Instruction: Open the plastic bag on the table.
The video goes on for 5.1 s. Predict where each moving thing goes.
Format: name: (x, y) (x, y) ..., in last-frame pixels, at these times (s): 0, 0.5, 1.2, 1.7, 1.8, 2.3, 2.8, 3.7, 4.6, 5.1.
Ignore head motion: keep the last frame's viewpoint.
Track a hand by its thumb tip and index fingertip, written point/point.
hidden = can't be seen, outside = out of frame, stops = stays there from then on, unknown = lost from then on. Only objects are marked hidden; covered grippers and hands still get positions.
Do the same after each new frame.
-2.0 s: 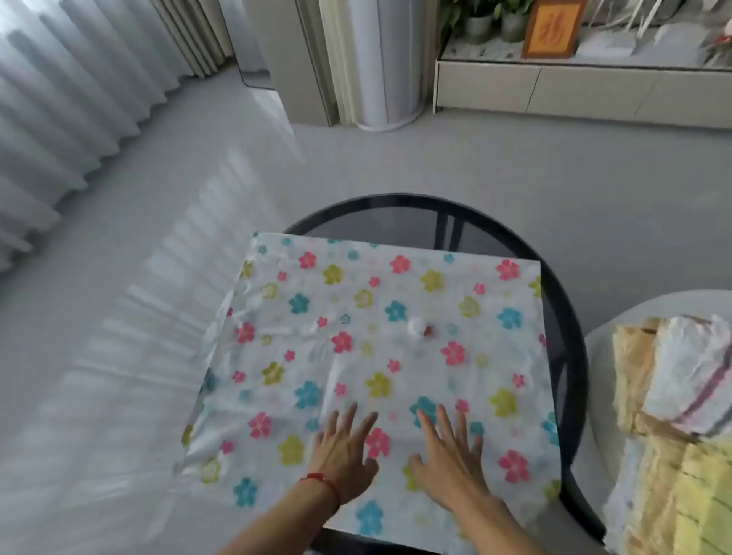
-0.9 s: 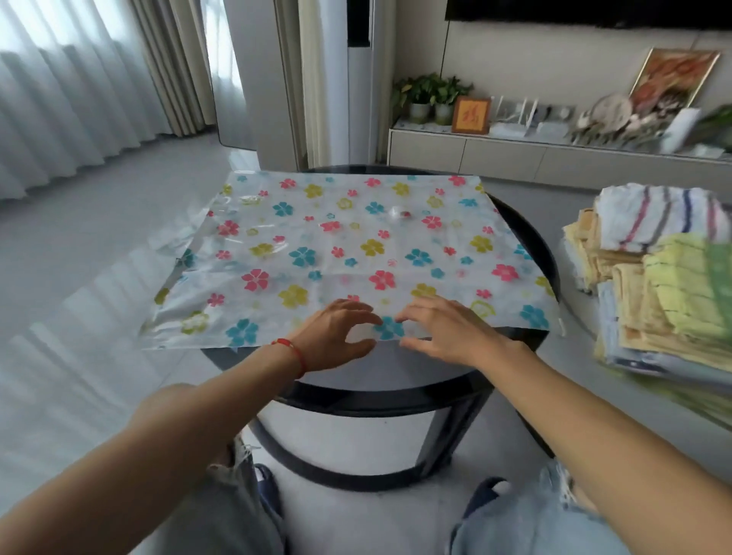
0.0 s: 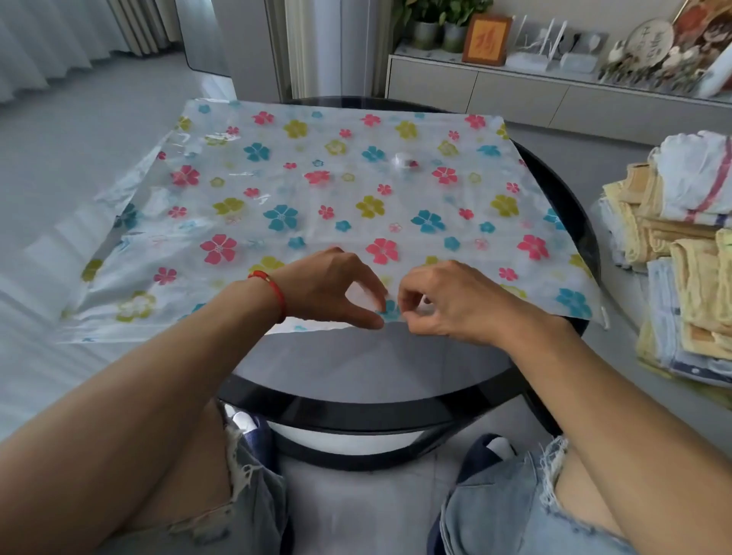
left hand: (384, 318)/(389, 303) (383, 308)/(387, 302) (377, 315)/(375, 321) (378, 293)/(378, 294) (386, 300)/(383, 297) (395, 283)/(385, 294) (393, 268)/(386, 283) (384, 258)/(369, 279) (395, 236)/(416, 242) (441, 273)/(470, 257)
right hand: (407, 315)/(407, 314) (409, 311)/(409, 311) (413, 322)/(417, 336) (392, 300)/(385, 306) (390, 300)/(380, 306) (397, 286)/(396, 318) (401, 281)/(402, 305) (402, 296)/(390, 305) (405, 303)/(416, 300) (435, 279)/(459, 258)

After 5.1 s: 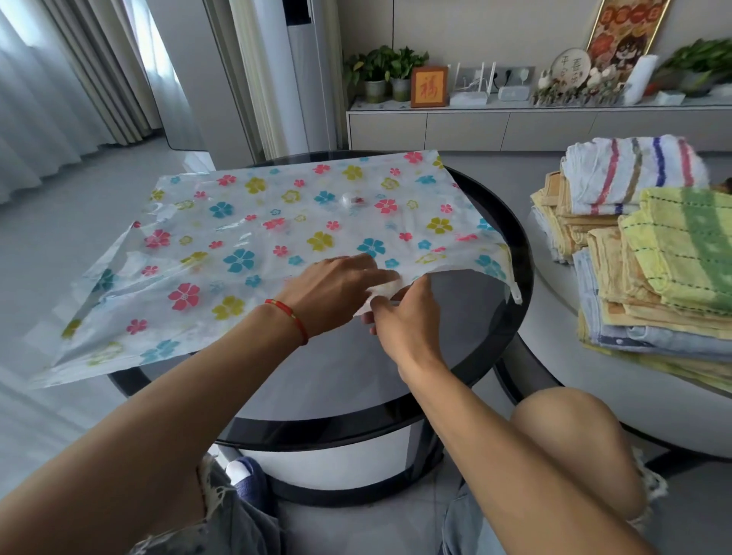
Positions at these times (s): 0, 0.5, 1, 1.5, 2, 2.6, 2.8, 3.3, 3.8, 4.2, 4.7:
floral plastic bag: (292, 246) (285, 248) (289, 250) (291, 253) (290, 256) (301, 261) (300, 259) (296, 259) (287, 264) (284, 264) (292, 259)
left hand: (375, 289)/(399, 271) (364, 277)/(372, 272) (370, 243)/(404, 236) (416, 270)/(433, 267) (415, 269)/(414, 270) (427, 217)/(442, 220) (434, 230)/(448, 230) (432, 246)/(449, 235) (298, 334)/(286, 334) (298, 303)/(286, 327) (294, 296)/(287, 313)
right hand: (375, 296)/(394, 274) (397, 278)/(419, 274) (407, 310)/(423, 290) (430, 283)/(465, 255) (448, 274)/(485, 259) (485, 321)/(498, 291) (467, 275)/(514, 246) (484, 286)/(525, 221) (454, 276)/(452, 255) (342, 363)/(324, 354) (313, 342)/(296, 314)

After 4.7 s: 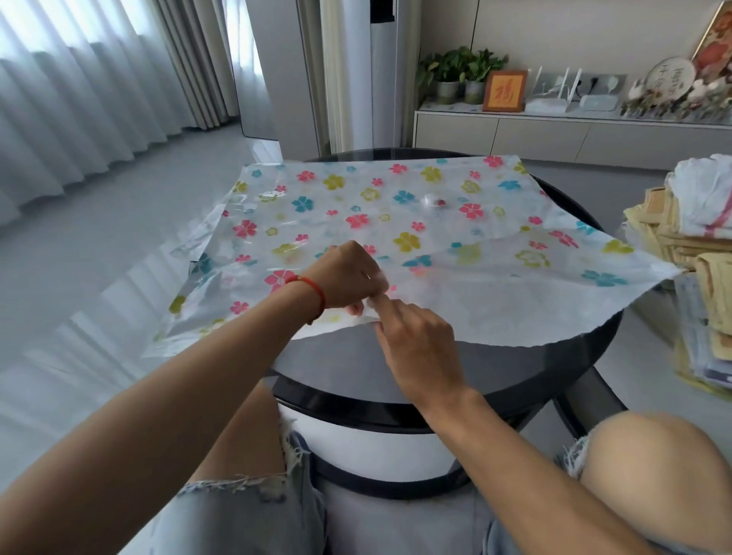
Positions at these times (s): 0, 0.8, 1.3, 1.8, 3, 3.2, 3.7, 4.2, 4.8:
floral plastic bag: (383, 246) (388, 245) (393, 250) (395, 248) (395, 258) (393, 256) (396, 255) (386, 261) (400, 246)
left hand: (380, 283)/(372, 298) (362, 267)/(357, 282) (312, 236)/(311, 260) (295, 284)/(291, 300) (266, 256)/(268, 269) (270, 250)/(274, 265) (259, 227)/(261, 247) (383, 261)/(399, 223) (357, 83)/(376, 84)
right hand: (392, 330)/(380, 300) (357, 314)/(345, 308) (345, 344)/(338, 341) (311, 313)/(305, 314) (262, 363)/(272, 352) (247, 338)/(239, 325) (277, 345)/(271, 339) (479, 239)/(468, 230) (450, 317)/(459, 284)

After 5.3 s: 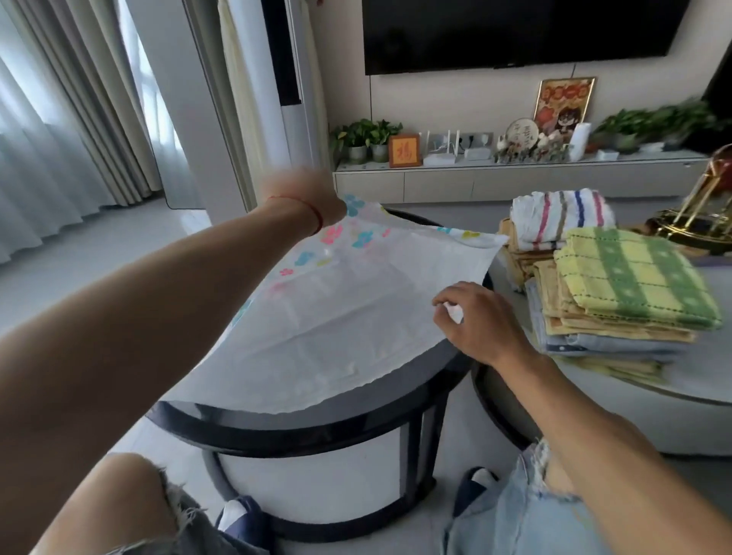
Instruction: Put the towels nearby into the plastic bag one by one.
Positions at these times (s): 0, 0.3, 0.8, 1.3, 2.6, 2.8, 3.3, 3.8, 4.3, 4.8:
green and yellow checked towel: (633, 277) (633, 277) (633, 267) (403, 293) (397, 246) stops
yellow towel with orange lettering: (583, 317) (583, 317) (583, 317) (583, 317) (583, 317) (583, 317) (583, 317) (607, 294) (430, 318) (327, 304)
left hand: (331, 202)/(319, 199) (361, 217)/(342, 212) (382, 220)/(383, 219) (374, 190)/(366, 200) (384, 192)/(381, 199) (385, 197)/(383, 201) (394, 207)/(387, 210) (379, 222)/(355, 219) (348, 200)/(334, 213) (340, 185)/(337, 196)
right hand: (438, 305)/(436, 309) (658, 270)/(662, 262) (642, 260)/(639, 258) (430, 279)/(406, 270) (381, 271)/(381, 259) (381, 263)/(383, 246) (553, 273)/(553, 284) (602, 283)/(645, 270) (441, 278)/(419, 286) (356, 301)/(373, 280)

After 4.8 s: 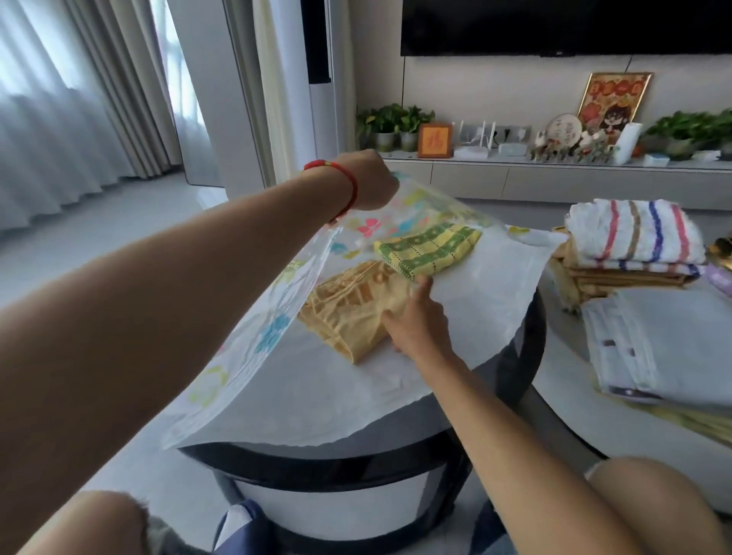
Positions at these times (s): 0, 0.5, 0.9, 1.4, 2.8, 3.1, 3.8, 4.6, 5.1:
floral plastic bag: (355, 315) (346, 312) (350, 308) (353, 312) (344, 297) (345, 297) (348, 294) (338, 300) (366, 316)
yellow towel with orange lettering: (352, 309) (362, 266) (354, 268) stops
pale blue-grey towel: (669, 343) (669, 343) (669, 343) (669, 343) (265, 315) (254, 304) (263, 288) (276, 292) hidden
yellow towel with orange lettering: hidden hidden hidden hidden (585, 343) (585, 343) (585, 343) (585, 343) (691, 354)
left hand: (387, 177)/(379, 191) (394, 189)/(380, 212) (403, 194)/(381, 221) (433, 229)/(430, 217) (338, 207)/(309, 229) (335, 223)/(320, 237) (340, 211)/(328, 228) (357, 217)/(353, 202) (453, 238)/(470, 226)
right hand: (388, 312)/(408, 289) (346, 286)/(355, 268) (380, 299)/(370, 276) (701, 334)/outside (261, 323)/(268, 326) (279, 315)/(275, 302) (271, 293)/(268, 282) (375, 304)/(361, 288) (698, 337)/(731, 340)

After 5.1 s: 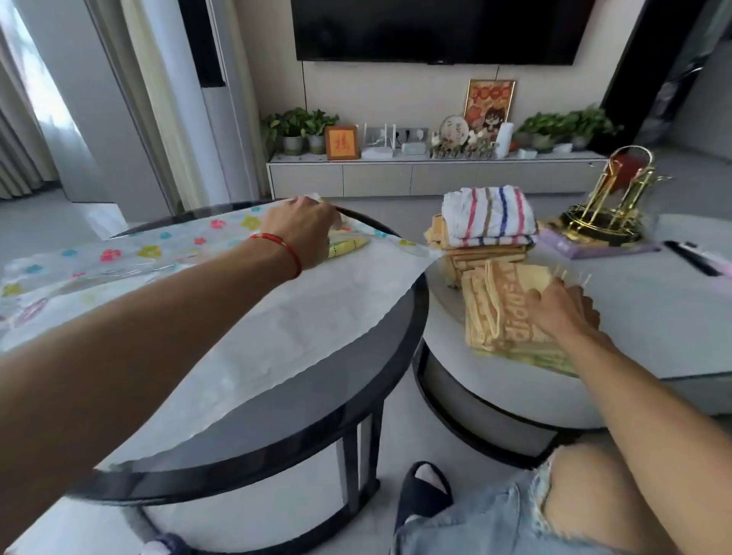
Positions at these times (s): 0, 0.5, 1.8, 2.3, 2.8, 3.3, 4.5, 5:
floral plastic bag: (252, 315) (246, 304) (241, 289) (246, 310) (238, 309) (223, 303) (223, 293) (242, 305)
yellow towel with orange lettering: (515, 304) (502, 285) (319, 235) stops
yellow towel with orange lettering: hidden (514, 320) (514, 320) (514, 320) (512, 309) (361, 331) (230, 257) (229, 255)
left hand: (325, 231)/(342, 219) (308, 181)/(314, 192) (303, 146)/(309, 153) (320, 204)/(312, 203) (248, 218)/(249, 205) (242, 171)/(234, 178) (240, 153)/(226, 167) (251, 180)/(236, 190)
right hand: (534, 292)/(558, 292) (505, 270)/(486, 268) (322, 224)/(334, 232) (487, 273)/(494, 276) (518, 303)/(531, 300) (386, 311)/(362, 308) (246, 252)/(264, 254) (358, 292)/(360, 305)

